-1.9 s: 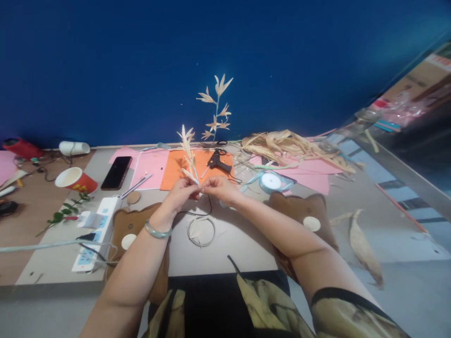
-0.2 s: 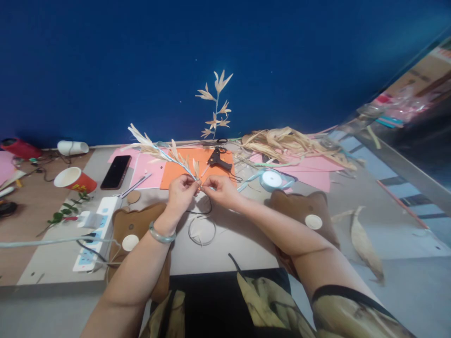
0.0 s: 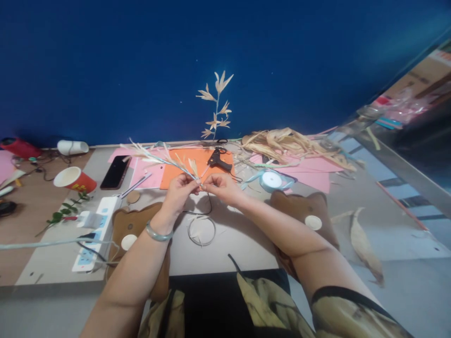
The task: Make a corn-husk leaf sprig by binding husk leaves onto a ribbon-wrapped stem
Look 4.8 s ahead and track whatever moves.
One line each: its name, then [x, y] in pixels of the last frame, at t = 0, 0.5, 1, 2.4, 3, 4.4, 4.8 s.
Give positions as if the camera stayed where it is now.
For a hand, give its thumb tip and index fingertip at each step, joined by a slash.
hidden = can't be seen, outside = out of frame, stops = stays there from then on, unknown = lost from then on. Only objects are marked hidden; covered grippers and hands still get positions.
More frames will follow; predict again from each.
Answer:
corn-husk leaf sprig on wire stem: [176, 164] [175, 161] [179, 152] [185, 157] [198, 155] [181, 153] [185, 157]

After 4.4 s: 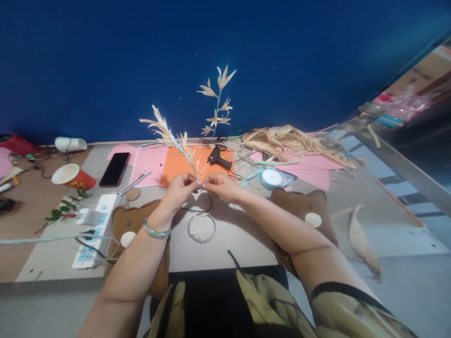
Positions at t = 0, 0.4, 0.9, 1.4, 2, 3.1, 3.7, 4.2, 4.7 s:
corn-husk leaf sprig on wire stem: [181, 150] [185, 154] [188, 152] [193, 152] [193, 154] [192, 150] [187, 152] [173, 156] [175, 151]
left hand: [204, 181]/[197, 184] [203, 179]/[195, 185] [204, 179]/[205, 175] [203, 178]/[201, 184] [203, 179]/[200, 183] [205, 181]/[207, 174] [204, 178]/[202, 180] stops

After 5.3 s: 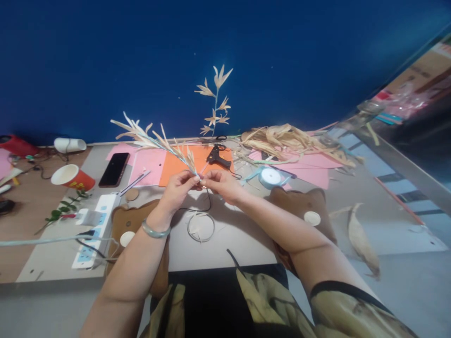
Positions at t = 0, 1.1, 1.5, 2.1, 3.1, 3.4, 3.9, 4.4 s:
corn-husk leaf sprig on wire stem: [173, 153] [179, 157] [182, 153] [179, 147] [196, 148] [185, 151] [192, 146] [182, 154]

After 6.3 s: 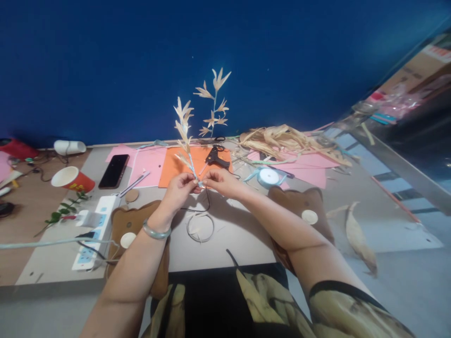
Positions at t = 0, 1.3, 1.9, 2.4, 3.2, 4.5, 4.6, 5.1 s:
corn-husk leaf sprig on wire stem: [189, 153] [177, 153] [178, 152] [175, 150] stops
black hot glue gun: [215, 158] [223, 150] [220, 168] [214, 176] stops
light blue ribbon strand: [248, 177] [208, 177] stops
left hand: [202, 180]/[197, 181] [194, 174]/[191, 176] stops
right hand: [201, 181]/[205, 183] [227, 158]/[230, 151] [224, 183]/[221, 183] [221, 187]/[215, 183] stops

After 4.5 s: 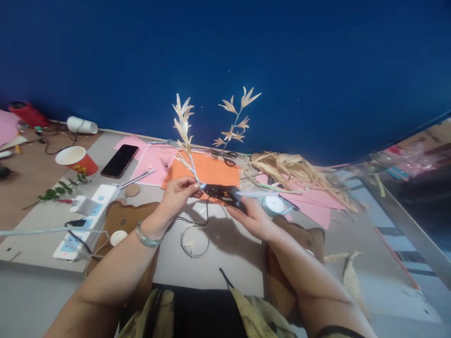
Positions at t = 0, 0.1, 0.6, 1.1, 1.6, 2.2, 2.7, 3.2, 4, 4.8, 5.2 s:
corn-husk leaf sprig on wire stem: [190, 155] [190, 155] [192, 155] [194, 155] [188, 153] [188, 155] [188, 156] [204, 160] [204, 164] [198, 164] [195, 164]
black hot glue gun: [223, 194] [223, 194] [224, 194] [224, 194] [228, 178] [231, 166] stops
light blue ribbon strand: [219, 193] [219, 193] [219, 193] [219, 193] [219, 193] [219, 193] [204, 188] [208, 190] [214, 196] stops
left hand: [204, 183]/[200, 185] [203, 183]/[200, 185] [205, 185]/[203, 186] [206, 186]/[203, 187] [202, 183]/[198, 183] [201, 183]/[197, 182] [203, 184]/[198, 184] [209, 194]/[206, 193] [210, 194]/[204, 193] stops

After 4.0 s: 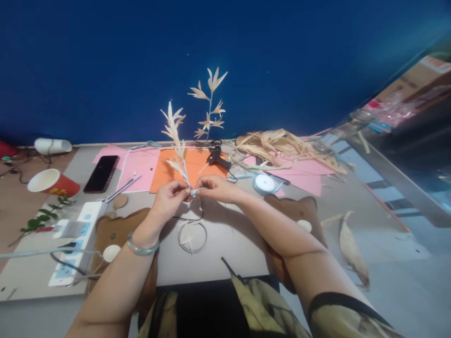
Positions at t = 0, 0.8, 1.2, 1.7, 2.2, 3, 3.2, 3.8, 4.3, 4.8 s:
corn-husk leaf sprig on wire stem: [183, 160] [177, 161] [174, 161] [170, 161] [164, 160] [165, 160] [167, 160] [158, 158] [168, 153] [171, 155]

